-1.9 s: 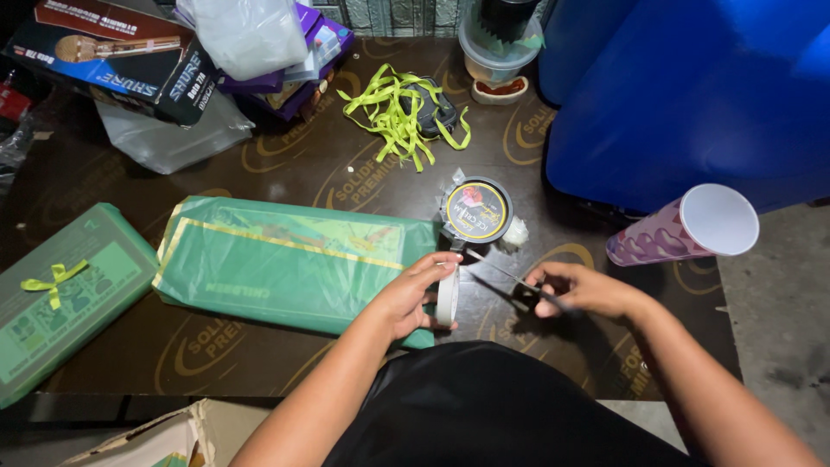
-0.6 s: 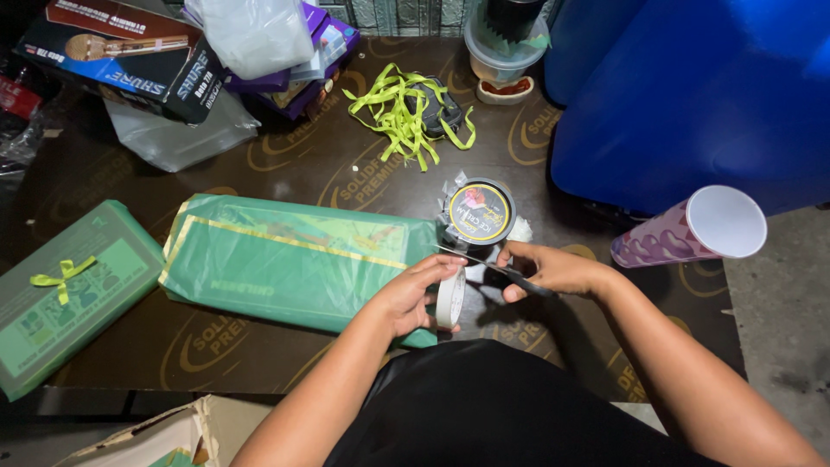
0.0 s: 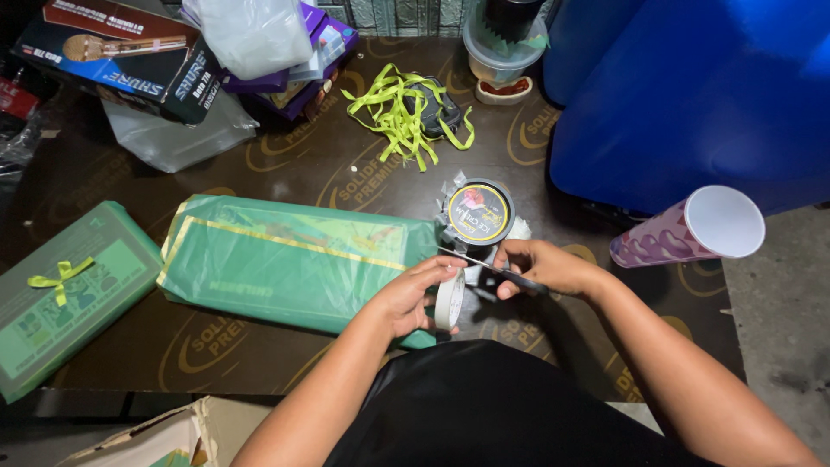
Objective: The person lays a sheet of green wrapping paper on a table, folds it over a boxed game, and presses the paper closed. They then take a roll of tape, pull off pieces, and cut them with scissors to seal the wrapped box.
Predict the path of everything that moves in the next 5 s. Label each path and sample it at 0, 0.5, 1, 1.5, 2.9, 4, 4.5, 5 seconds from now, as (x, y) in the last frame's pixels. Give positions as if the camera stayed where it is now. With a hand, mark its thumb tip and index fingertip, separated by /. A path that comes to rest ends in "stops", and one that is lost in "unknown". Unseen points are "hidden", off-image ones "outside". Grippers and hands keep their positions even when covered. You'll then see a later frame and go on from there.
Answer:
black-handled scissors: (499, 271) (508, 281) (505, 288) (505, 288) (505, 288) (502, 283) (508, 283) (521, 291)
right hand: (499, 296)/(498, 275) (532, 301)/(512, 265) (494, 251)/(481, 236) (483, 251)/(478, 235) (464, 239)/(475, 236) (509, 295)/(503, 275) (540, 306)/(517, 271) (543, 316)/(535, 290)

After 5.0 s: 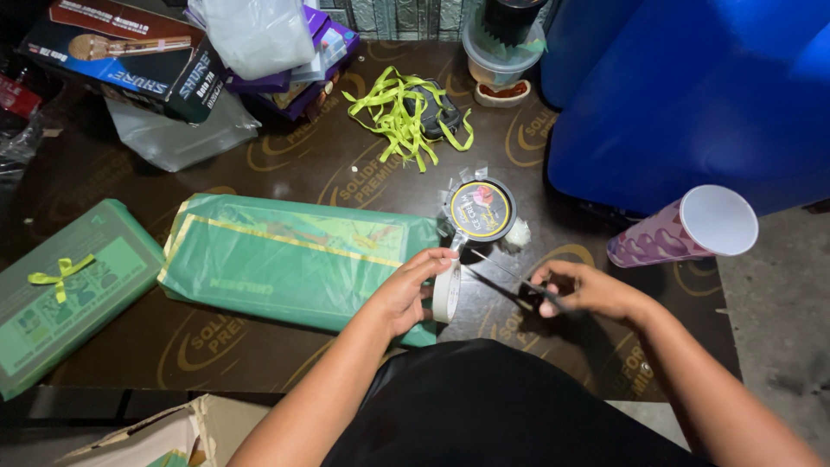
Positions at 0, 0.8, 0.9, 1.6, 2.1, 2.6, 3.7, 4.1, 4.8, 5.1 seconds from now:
black-handled scissors: (521, 289) (500, 268) (500, 268) (509, 280) (504, 283) (504, 283) (504, 283) (504, 283) (515, 284) (521, 294)
right hand: (543, 315)/(536, 290) (507, 289)/(497, 275) (507, 289)/(499, 275) (528, 307)/(520, 271) (516, 251)/(508, 232) (487, 258)/(482, 240) (490, 259)/(464, 239) (491, 256)/(464, 236) (546, 304)/(533, 269) (549, 313)/(527, 280)

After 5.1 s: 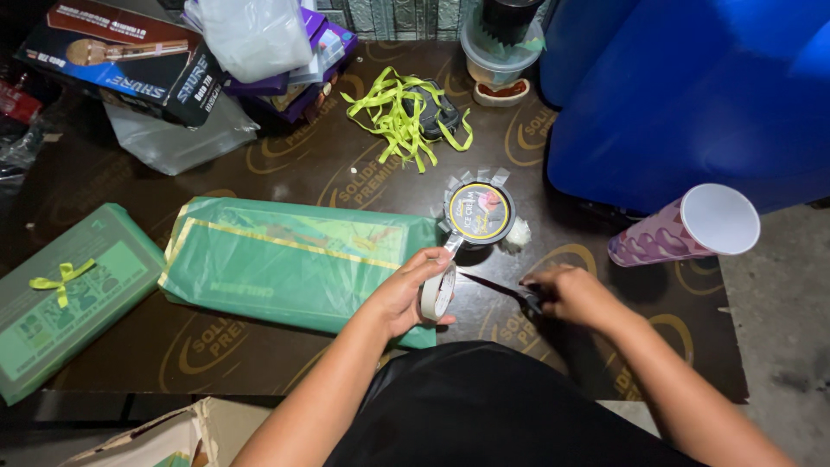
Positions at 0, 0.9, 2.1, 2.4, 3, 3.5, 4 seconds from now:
roll of clear tape: (437, 292) (434, 295) (450, 298) (456, 291) (451, 289) stops
black-handled scissors: (515, 292) (485, 269) (494, 276) stops
left hand: (443, 261)/(449, 257) (441, 263)/(447, 256) (457, 266)/(465, 263) (460, 267)/(469, 256) (456, 259)/(461, 253) (459, 258)/(461, 253) (450, 258)/(459, 254)
right hand: (546, 310)/(524, 278) (490, 292)/(483, 279) (512, 256)/(504, 235) (486, 258)/(480, 243) (489, 261)/(465, 238) stops

